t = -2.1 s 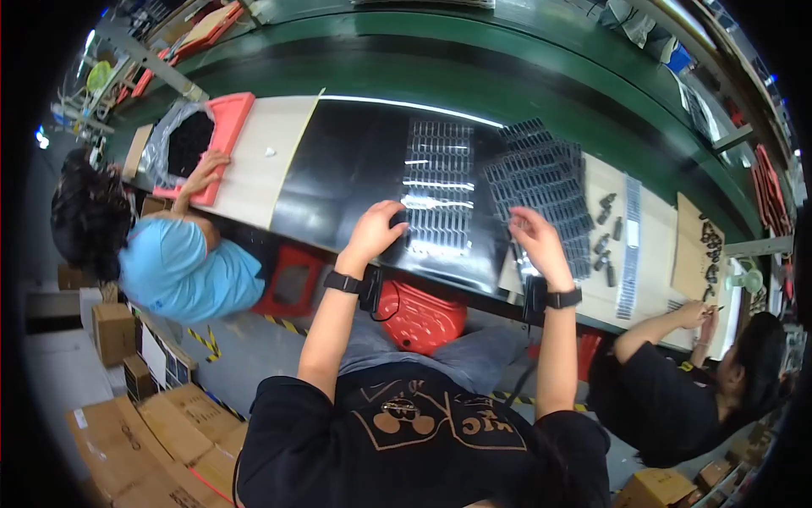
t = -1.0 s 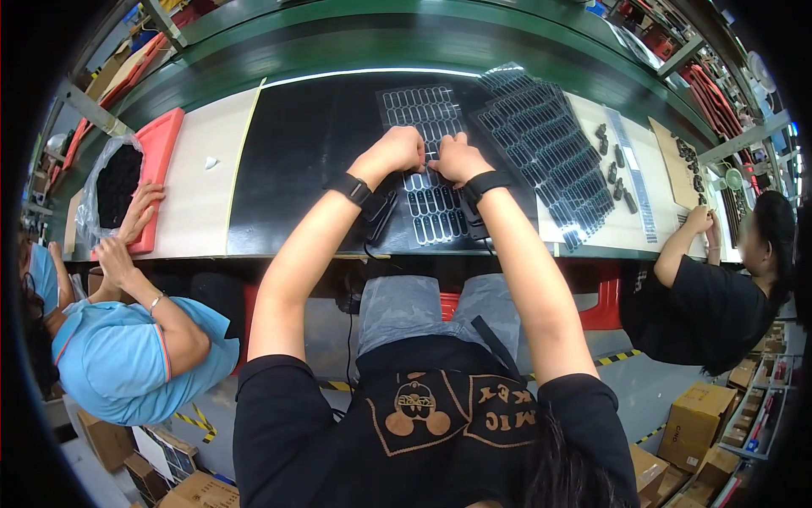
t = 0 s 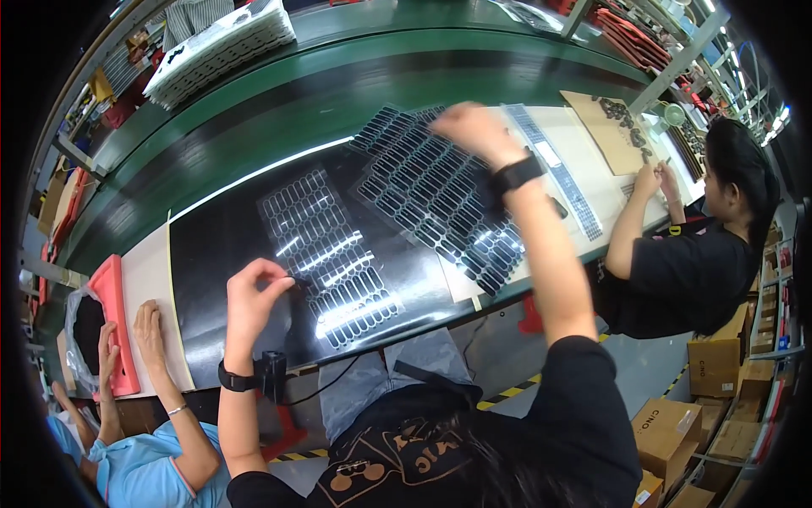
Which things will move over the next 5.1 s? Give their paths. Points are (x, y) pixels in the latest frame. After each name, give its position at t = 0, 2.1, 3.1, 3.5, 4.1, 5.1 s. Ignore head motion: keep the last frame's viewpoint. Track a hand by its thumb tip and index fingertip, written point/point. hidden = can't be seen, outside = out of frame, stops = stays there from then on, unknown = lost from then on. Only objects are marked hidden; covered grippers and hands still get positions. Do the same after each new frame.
small black device with yellow buttons: hidden (444, 171) (343, 283) (339, 279) (340, 277) (330, 244)
black oval sticker: (299, 282) hidden (326, 288) (323, 283) (325, 280) hidden
right hand: (431, 137)/(440, 132) (434, 189)/(417, 158) (332, 301)/(314, 265) (334, 295)/(312, 262) (335, 289)/(310, 257) (335, 248)/(321, 235)

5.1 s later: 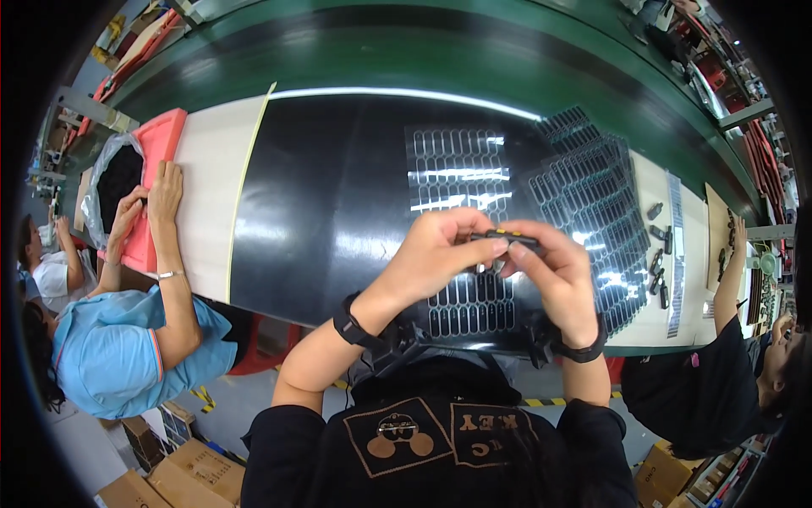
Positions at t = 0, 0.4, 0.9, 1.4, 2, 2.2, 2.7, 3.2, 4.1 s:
small black device with yellow buttons: (505, 239) (495, 215) (425, 49) stops
small black device with yellow buttons: hidden hidden (658, 212) (651, 212) (627, 167) (585, 166) (574, 213) (566, 218) (524, 179)
black oval sticker: hidden hidden (458, 227) (482, 238) (514, 235) (554, 231) (566, 223) (561, 229) hidden
left hand: (500, 246)/(502, 243) (467, 230)/(474, 225) (439, 233)/(441, 217) (465, 232)/(466, 212) (491, 233)/(492, 202) (523, 229)/(522, 188) (541, 213)/(534, 172) (534, 217)/(521, 200) (513, 181)/(513, 182)
right hand: (518, 253)/(506, 228) (510, 207)/(490, 198) (531, 73)/(543, 66) (650, 204)/(649, 215) (634, 162)/(622, 157) (591, 173)/(577, 156) (547, 237)/(555, 187) (543, 239)/(553, 194) (543, 199)/(528, 166)

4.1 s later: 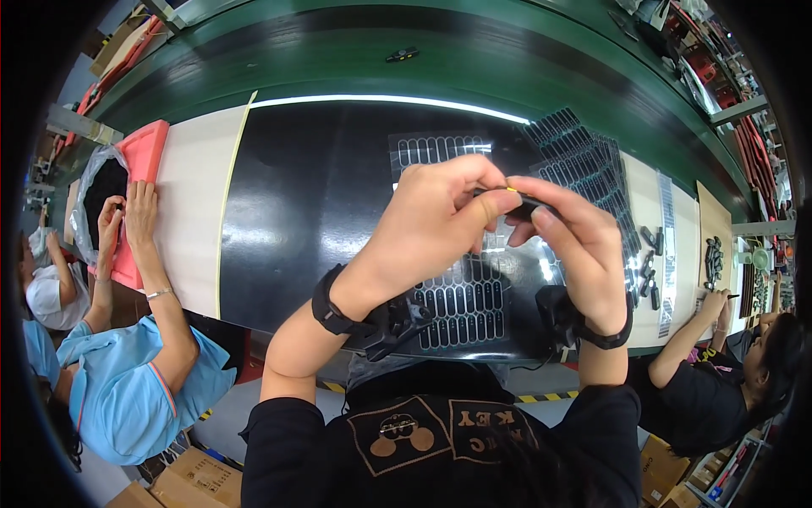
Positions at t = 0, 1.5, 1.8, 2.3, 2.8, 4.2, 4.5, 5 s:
small black device with yellow buttons: hidden hidden hidden (603, 279) (604, 282) (507, 163) (493, 83) (470, 58)
black oval sticker: hidden (437, 280) (475, 284) (590, 304) (588, 285) hidden hidden hidden
left hand: (503, 198)/(503, 197) (423, 283)/(418, 274) (456, 281)/(453, 271) (561, 300)/(560, 283) (554, 276)/(556, 264) (466, 182)/(474, 175) (411, 265)/(411, 223) (414, 351)/(418, 300)
right hand: (534, 217)/(519, 182) (634, 201)/(633, 183) (642, 225)/(646, 219) (575, 280)/(599, 248) (568, 292)/(591, 255) (530, 156)/(510, 146) (503, 72)/(500, 79) (546, 237)/(543, 207)

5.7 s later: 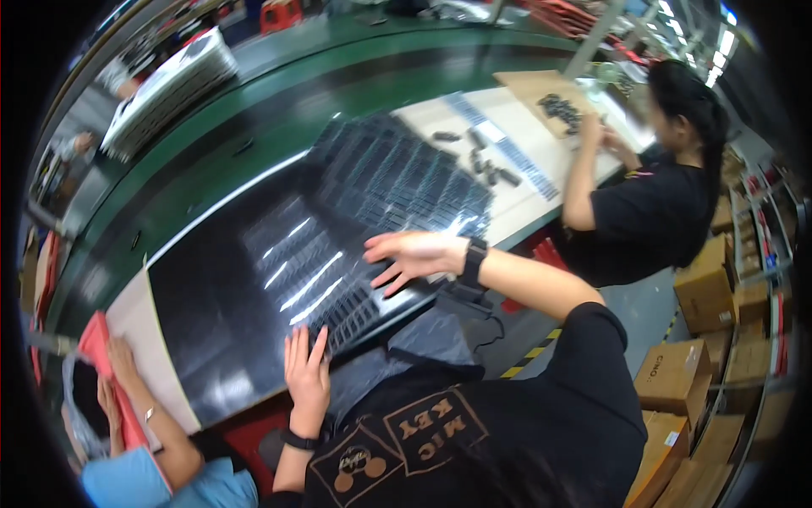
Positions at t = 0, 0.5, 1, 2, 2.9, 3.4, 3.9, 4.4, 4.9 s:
clear sheet of black oval stickers: (308, 277) (346, 277) (338, 320) (302, 313) (284, 317) (270, 252) stops
small black device with yellow buttons: hidden hidden hidden hidden hidden hidden (465, 150) (273, 245) (262, 222)
left hand: (324, 356)/(325, 330) (343, 354)/(340, 329) (316, 343)/(313, 333) (377, 353)/(336, 324) (262, 319)/(261, 310) (245, 272)/(221, 248) (303, 277)/(301, 262) (317, 291)/(308, 283) (248, 246)/(234, 221)
right hand: (369, 249)/(365, 251) (361, 273)/(352, 281) (365, 320)/(351, 321) (349, 306)/(342, 281) (356, 285)/(356, 280) (524, 176)/(530, 169) (466, 152)/(462, 148) (278, 237)/(273, 238) (278, 233)/(262, 215)

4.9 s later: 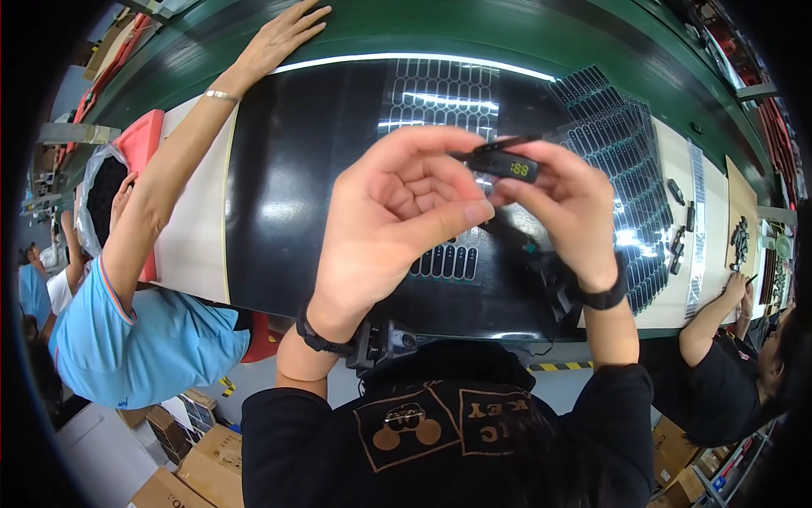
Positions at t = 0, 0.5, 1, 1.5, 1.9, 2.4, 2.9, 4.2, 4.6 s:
small black device with yellow buttons: (502, 164) (548, 200) (554, 213) (545, 209) (505, 156) (289, 26) stops
small black device with yellow buttons: (675, 192) (675, 192) (675, 192) (675, 192) (675, 192) (675, 192) (668, 186) (660, 242) (671, 243)
black oval sticker: (510, 235) (545, 206) (553, 220) hidden hidden hidden hidden hidden hidden
black oval sticker: (507, 142) (535, 113) (547, 144) (521, 129) (506, 121) (500, 148) (493, 175) (625, 239) (632, 241)
left hand: (481, 209)/(471, 141) (517, 208)/(490, 99) (522, 213)/(509, 121) (510, 200)/(512, 131) (483, 160)/(483, 110) (421, 99)/(420, 85) (472, 160)/(464, 157) (591, 218)/(576, 214) (605, 236)/(579, 235)
right hand: (507, 189)/(498, 143) (536, 228)/(544, 175) (539, 234)/(548, 187) (544, 233)/(548, 187) (520, 158)/(498, 136) (514, 27)/(512, 25) (671, 190)/(674, 184) (592, 230)/(619, 186) (599, 238)/(622, 183)

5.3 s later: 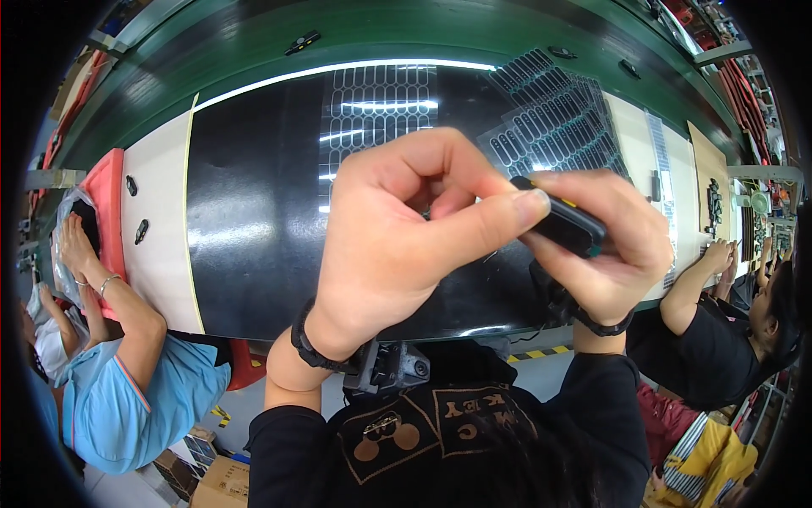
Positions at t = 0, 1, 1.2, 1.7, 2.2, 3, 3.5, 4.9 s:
small black device with yellow buttons: (561, 220) (418, 107) (399, 59) outside outside outside hidden hidden
small black device with yellow buttons: (562, 52) (562, 52) (562, 52) (562, 52) (562, 52) (465, 5) (359, 192) (482, 280)
left hand: (517, 210)/(492, 217) (430, 121)/(425, 120) (369, 111)/(365, 100) (393, 228)/(396, 209) (412, 246)/(412, 237) (410, 250)/(407, 246) (407, 308)/(412, 303) (443, 271)/(368, 141)
right hand: (527, 233)/(545, 180) (466, 122)/(447, 108) (430, 52)/(416, 58) (418, 78)/(420, 49) (407, 166)/(414, 133) (470, 18)/(472, 9) (407, 165)/(409, 163) (493, 281)/(511, 250)

